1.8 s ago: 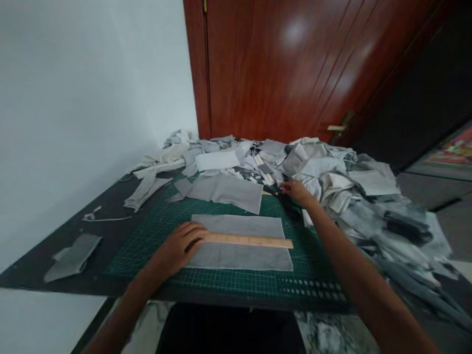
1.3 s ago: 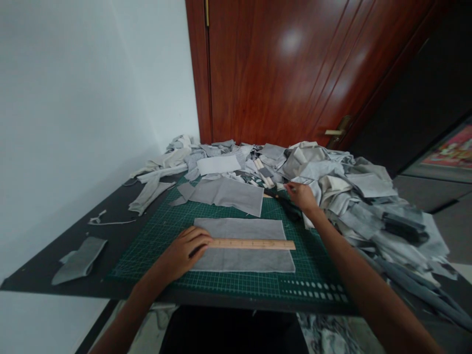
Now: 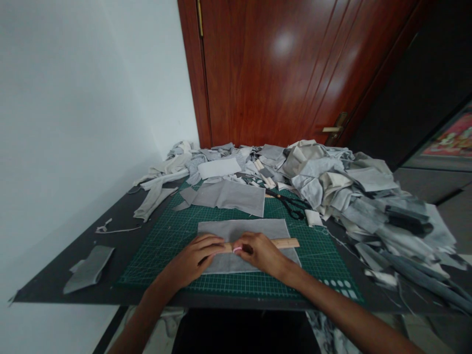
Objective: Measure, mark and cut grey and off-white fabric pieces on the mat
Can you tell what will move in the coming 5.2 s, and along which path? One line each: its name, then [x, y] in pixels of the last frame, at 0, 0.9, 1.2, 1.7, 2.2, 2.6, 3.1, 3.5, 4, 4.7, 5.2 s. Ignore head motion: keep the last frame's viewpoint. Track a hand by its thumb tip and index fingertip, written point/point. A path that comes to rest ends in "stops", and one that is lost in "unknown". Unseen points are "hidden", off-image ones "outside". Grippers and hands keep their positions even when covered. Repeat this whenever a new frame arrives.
wooden ruler: [246, 246] [245, 247] [245, 247] [246, 248] [247, 247] [245, 247] [245, 247] [243, 247] [244, 246] [245, 245] [238, 235]
pink tailor's chalk: [237, 250] [244, 251] [261, 250] [289, 248] [295, 247] [246, 251] [256, 250] [284, 248] [293, 240] [276, 218] [280, 214]
left hand: [214, 253]/[230, 250] [212, 258]/[231, 256] [212, 258]/[230, 255] [212, 259]/[229, 255] [211, 259]/[230, 255] [212, 259]/[230, 255] [212, 258]/[231, 254] [213, 257]/[230, 254] [216, 255]/[231, 253] [217, 249]/[221, 241] [216, 246]/[219, 239]
right hand: [237, 252]/[235, 254] [246, 253]/[244, 259] [262, 251]/[261, 257] [288, 249]/[287, 254] [292, 248]/[291, 252] [246, 254]/[244, 258] [259, 253]/[256, 256] [287, 250]/[284, 253] [291, 242]/[292, 245] [274, 218]/[271, 219] [277, 214]/[275, 214]

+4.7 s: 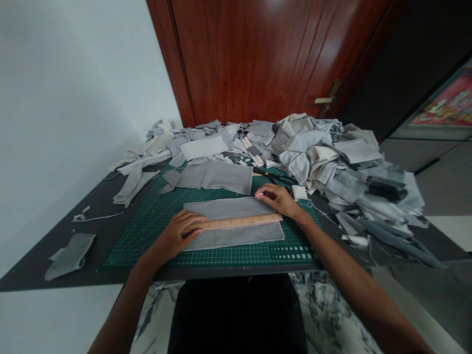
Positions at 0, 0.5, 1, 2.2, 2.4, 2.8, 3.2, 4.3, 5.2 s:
wooden ruler: [230, 223] [223, 214] [222, 214] [164, 216] [157, 217] [141, 225] [118, 235] [226, 238] [227, 229]
pink tailor's chalk: [260, 196] [264, 192] [247, 219] [248, 212] [248, 213] [249, 214] [249, 213] [250, 212] [256, 193]
rectangular grey fabric piece: [229, 221] [229, 221] [229, 221] [229, 221] [229, 221] [229, 221] [229, 221] [229, 221] [240, 216]
creased grey fabric piece: [216, 176] [216, 176] [216, 176] [186, 175] [177, 176] [177, 175] [176, 174] [160, 212] [160, 212]
left hand: [202, 228]/[206, 221] [201, 226]/[204, 219] [195, 237]/[194, 234] [154, 235]/[144, 249] [159, 233]/[147, 253] unknown
right hand: [257, 196]/[256, 197] [261, 192]/[260, 192] [246, 222]/[245, 222] [244, 217]/[246, 217] [245, 217]/[246, 218] [246, 218]/[246, 219] [246, 218]/[247, 218] [247, 217]/[247, 217] [253, 195]/[252, 197]

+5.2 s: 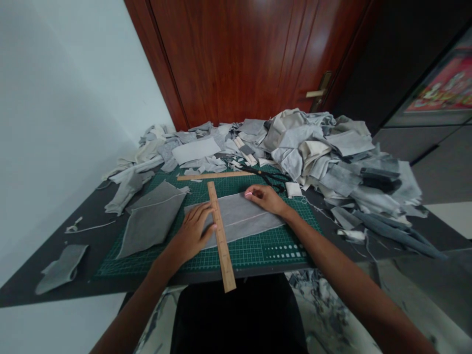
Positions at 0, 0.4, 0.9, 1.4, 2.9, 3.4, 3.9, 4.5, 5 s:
wooden ruler: [221, 232] [218, 236] [212, 240] [207, 244] [203, 250] [198, 251] [190, 241] [190, 185] [174, 189]
pink tailor's chalk: [249, 194] [246, 196] [246, 197] [229, 200] hidden hidden [227, 184] stops
left hand: [215, 223]/[217, 211] [219, 229]/[225, 211] [221, 234]/[227, 217] [222, 237]/[221, 209] [219, 233]/[222, 210] [216, 234]/[227, 218] [208, 229]/[214, 222] [175, 195]/[184, 185] [234, 208]/[230, 199]
right hand: [245, 196]/[245, 197] [246, 197]/[246, 198] [246, 198]/[247, 199] [232, 198]/[232, 202] [224, 234]/[232, 239] [241, 211]/[243, 210] [271, 180]/[270, 175] [274, 188]/[274, 178] [272, 187]/[275, 181]

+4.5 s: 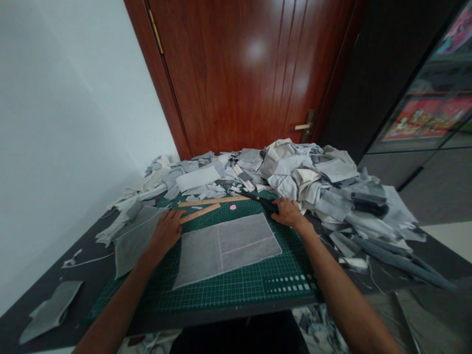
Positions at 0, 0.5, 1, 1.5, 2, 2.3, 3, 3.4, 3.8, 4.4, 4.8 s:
wooden ruler: [193, 215] [169, 229] stops
rectangular grey fabric piece: [226, 247] [226, 249] [207, 251] [215, 214] [206, 206] [172, 196] [173, 199] [184, 203] stops
black scissors: [265, 203] [264, 203] [270, 193] [262, 193] [250, 199] [223, 222] [209, 238] [215, 231] stops
left hand: [178, 224]/[187, 214] [234, 237]/[231, 226] [219, 217]/[216, 222] [205, 209]/[207, 207] [190, 201]/[201, 197] [163, 194]/[175, 189] [164, 195]/[175, 185] [184, 200]/[196, 191] stops
right hand: [274, 214]/[273, 203] [271, 213]/[274, 206] [270, 209]/[273, 205] [264, 198]/[258, 206] [262, 200]/[249, 214] [246, 221]/[232, 245] [231, 239]/[221, 265] [233, 232]/[222, 255] [232, 235]/[222, 255] [228, 240]/[221, 257] [226, 242]/[221, 257]

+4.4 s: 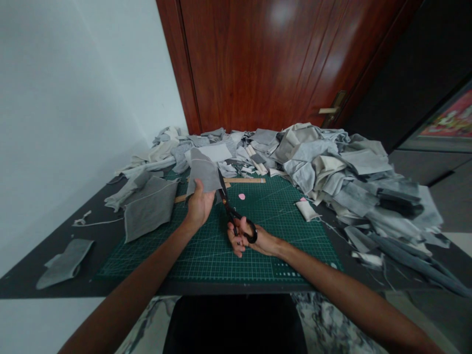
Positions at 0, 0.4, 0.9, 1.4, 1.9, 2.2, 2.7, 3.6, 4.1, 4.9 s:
rectangular grey fabric piece: [204, 172] [204, 171] [205, 171] [210, 171] [219, 177] [222, 178] [224, 179] [224, 178] [230, 182] [231, 183]
black scissors: [229, 207] [229, 207] [230, 206] [231, 206] [238, 202] [239, 199] [240, 199] [240, 198] [246, 196] [247, 194]
left hand: [197, 173]/[205, 162] [197, 173]/[207, 163] [198, 172]/[209, 161] [200, 172]/[214, 163] [209, 177]/[218, 168] [212, 179]/[221, 170] [214, 180]/[227, 175] [214, 180]/[226, 172] [221, 184]/[232, 180] [222, 184]/[234, 180]
right hand: [243, 218]/[232, 234] [240, 220]/[232, 234] [235, 223]/[233, 233] [233, 224]/[234, 231] [246, 209]/[238, 227] [249, 207]/[238, 224] [251, 207]/[238, 223] [243, 213]/[240, 221] [256, 203]/[242, 217] [249, 206]/[244, 217]

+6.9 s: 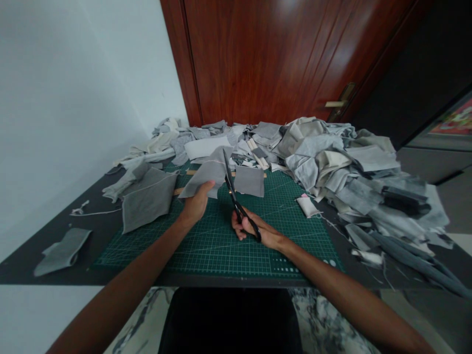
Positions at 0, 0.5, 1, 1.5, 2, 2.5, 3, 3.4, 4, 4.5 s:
rectangular grey fabric piece: [206, 175] [202, 179] [205, 225] [204, 233] stops
black scissors: [234, 199] [234, 198] [254, 242] [257, 260] stops
left hand: [214, 180]/[214, 181] [208, 173]/[204, 192] [217, 233]/[218, 271] [231, 259]/[230, 250] [228, 254]/[231, 259] stops
right hand: [243, 219]/[236, 225] [251, 211]/[241, 227] [273, 240]/[265, 272] [275, 266]/[278, 287] [279, 268]/[283, 287] [276, 276]/[287, 291] [278, 278]/[288, 287] [278, 279]/[290, 284] [278, 284]/[290, 282] [281, 276]/[287, 284]

